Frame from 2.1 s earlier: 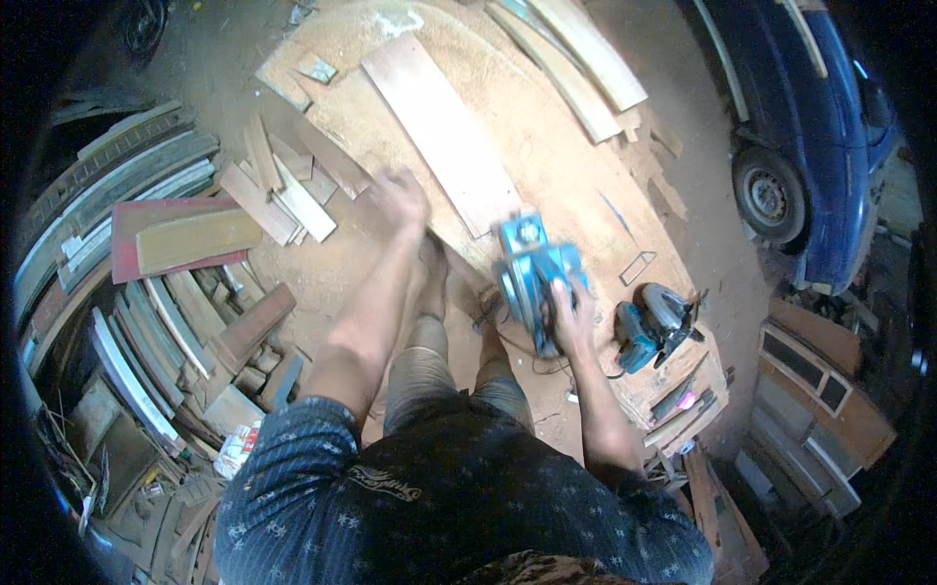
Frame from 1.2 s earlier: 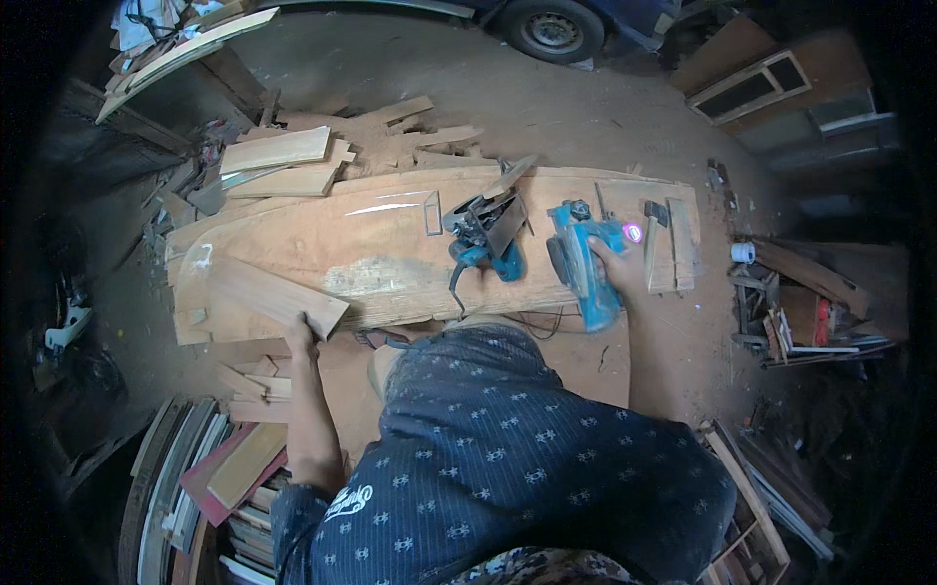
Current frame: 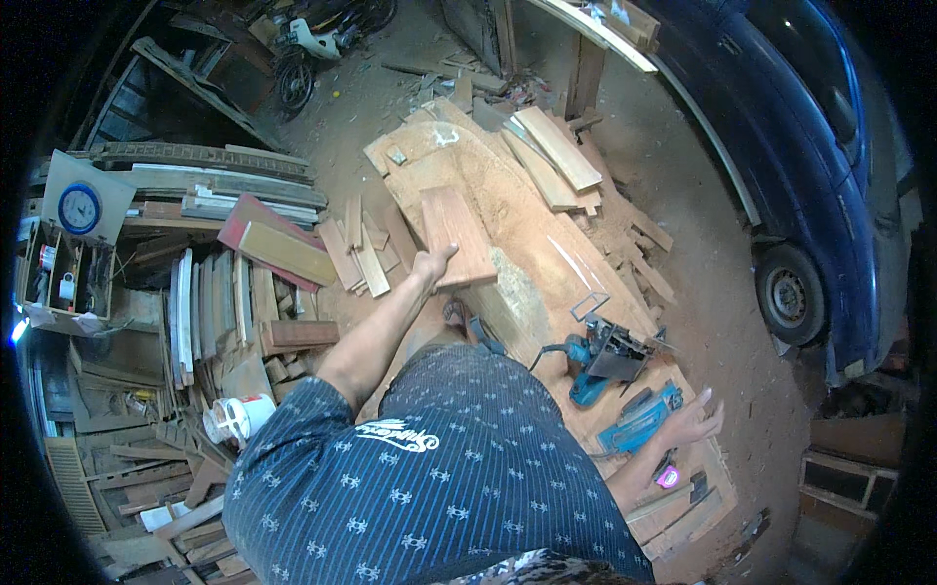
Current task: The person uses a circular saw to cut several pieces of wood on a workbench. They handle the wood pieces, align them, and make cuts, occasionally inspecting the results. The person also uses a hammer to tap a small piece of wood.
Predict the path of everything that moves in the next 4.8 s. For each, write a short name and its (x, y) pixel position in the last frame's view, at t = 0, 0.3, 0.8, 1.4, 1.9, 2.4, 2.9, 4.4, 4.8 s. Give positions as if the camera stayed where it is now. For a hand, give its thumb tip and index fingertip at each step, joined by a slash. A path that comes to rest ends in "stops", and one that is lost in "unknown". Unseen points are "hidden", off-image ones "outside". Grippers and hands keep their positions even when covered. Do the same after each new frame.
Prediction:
reddish wooden board: (457, 237) (457, 177) (457, 206) (444, 220) (459, 214) (472, 179) (448, 208) (438, 172) (454, 225)
left hand: (454, 248)/(442, 258) (440, 247)/(425, 238) (432, 212)/(424, 183) (428, 225)/(427, 201) (449, 185)/(470, 167) (240, 162)/(230, 176) (388, 183)/(397, 192) (415, 168)/(428, 173) (438, 241)/(447, 249)
right hand: (710, 391)/(722, 402) (624, 233)/(641, 216) (447, 218)/(455, 197) (448, 233)/(451, 211) (429, 214)/(458, 198) (504, 177)/(511, 177) (476, 236)/(477, 244) (701, 419)/(713, 430) (645, 429)/(661, 433)

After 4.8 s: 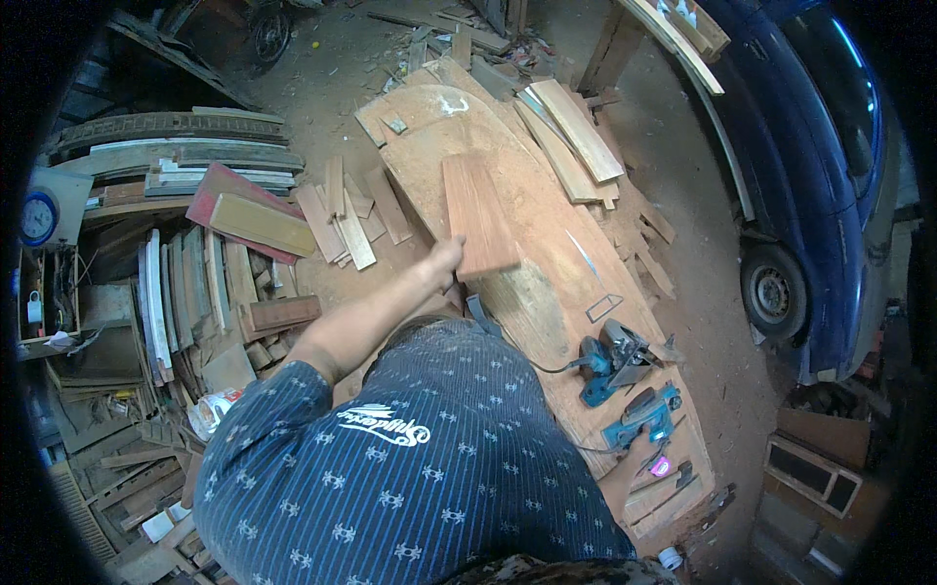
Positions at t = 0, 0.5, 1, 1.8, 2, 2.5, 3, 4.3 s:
reddish wooden board: (480, 216) (469, 175) (459, 158) (460, 166) (458, 162) (454, 152) (427, 127) (427, 127)
blue electric planer: (643, 420) (592, 319) (494, 204) (463, 212) (460, 206) (459, 193) (463, 177) (466, 168)
left hand: (462, 233)/(469, 240) (472, 219)/(473, 228) (464, 176)/(457, 171) (481, 160)/(471, 130) unknown
right hand: (647, 424)/(660, 427) (695, 467)/(693, 464) (616, 314)/(585, 306) (490, 259)/(493, 260) (485, 244)/(488, 248) (477, 208)/(479, 212) (470, 173)/(473, 185) (464, 155)/(470, 165)

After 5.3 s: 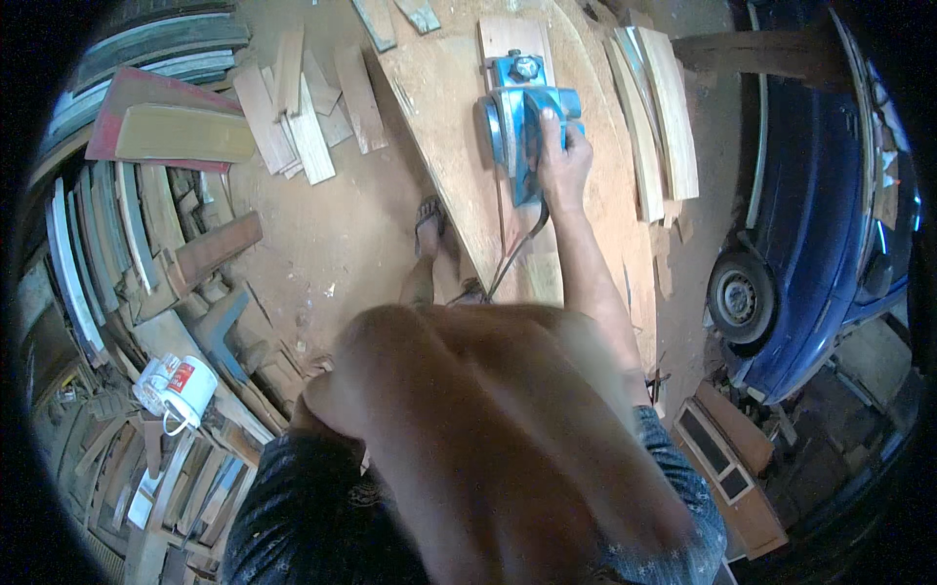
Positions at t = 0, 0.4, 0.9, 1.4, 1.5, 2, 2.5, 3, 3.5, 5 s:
reddish wooden board: (515, 38) (515, 38) (515, 38) (515, 38) (515, 38) (515, 38) (515, 38) (515, 38) (574, 212) (606, 445)
blue electric planer: (527, 126) (510, 32) (548, 223) (549, 218) (548, 157) (530, 48) (556, 142) (557, 245) (596, 425) (631, 500)
left hand: (536, 417)/(569, 305) (453, 243)/(445, 231) (467, 192)/(462, 184) (497, 215)/(485, 200) (502, 219)/(490, 198) (503, 222)/(495, 202) (502, 216)/(490, 205) (492, 208)/(482, 201) (500, 181)/(479, 177) (571, 407)/(563, 386)
right hand: (547, 113)/(542, 132) outside/(539, 5) (560, 251)/(555, 247) (563, 246)/(555, 249) (569, 155)/(557, 171) outside/(543, 6) (582, 125)/(564, 146) (566, 258)/(555, 257) (617, 447)/(597, 438) (532, 294)/(550, 273)

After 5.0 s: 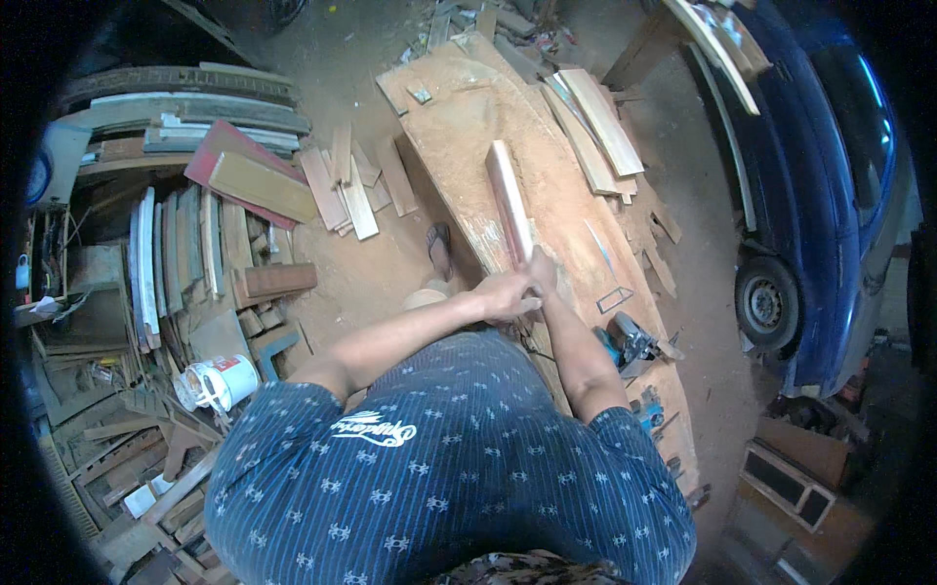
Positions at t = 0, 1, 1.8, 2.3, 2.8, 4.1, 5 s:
reddish wooden board: (508, 208) (420, 116) (446, 142) stops
teal circular saw: (627, 342) hidden (630, 347) (626, 347) (635, 337) (496, 247) (494, 239)
left hand: (541, 298)/(534, 289) (231, 24)/(241, 32) (344, 100)/(376, 141) (455, 84)/(467, 110) (495, 197)/(496, 203) (480, 227)/(472, 233) (483, 220)/(474, 225)
right hand: (515, 258)/(529, 247) (456, 163)/(462, 148) (575, 334)/(586, 334) (581, 353)/(584, 352) (629, 337)/(640, 333) (502, 280)/(515, 268) (497, 273)/(511, 265)

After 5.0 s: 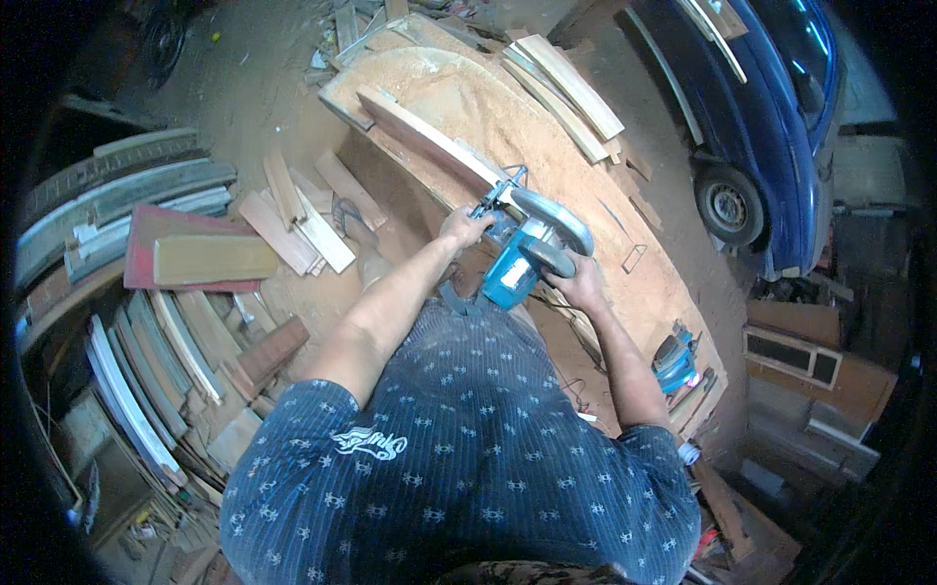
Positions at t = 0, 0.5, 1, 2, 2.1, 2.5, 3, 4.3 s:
left hand: (495, 219)/(483, 226) (491, 217)/(482, 225) (490, 217)/(480, 226) (484, 216)/(476, 222) (483, 216)/(475, 224) (482, 218)/(474, 225) (482, 220)/(472, 227) (475, 218)/(462, 225)

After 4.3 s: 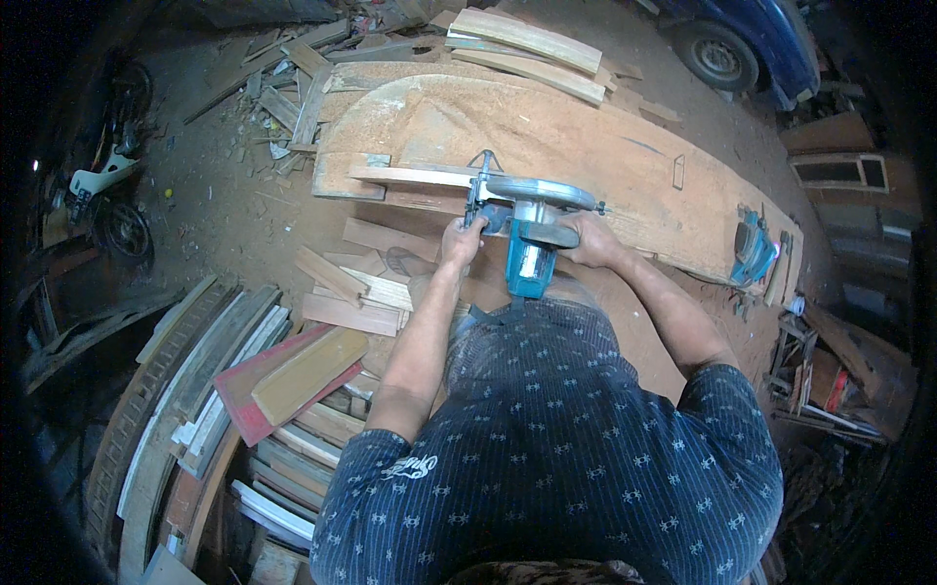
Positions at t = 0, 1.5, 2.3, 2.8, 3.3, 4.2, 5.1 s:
teal circular saw: (534, 225) (532, 227) (529, 227) (527, 226) (524, 227) (517, 224) (512, 222)
left hand: (485, 219)/(479, 229) (480, 220)/(474, 230) (478, 219)/(472, 230) (476, 218)/(468, 228) (471, 217)/(464, 226) (465, 215)/(458, 224) (458, 212)/(454, 217)
right hand: (560, 249)/(557, 238) (558, 252)/(559, 245) (556, 253)/(556, 245) (551, 252)/(555, 244) (549, 254)/(548, 244) (540, 252)/(541, 243) (536, 252)/(536, 241)

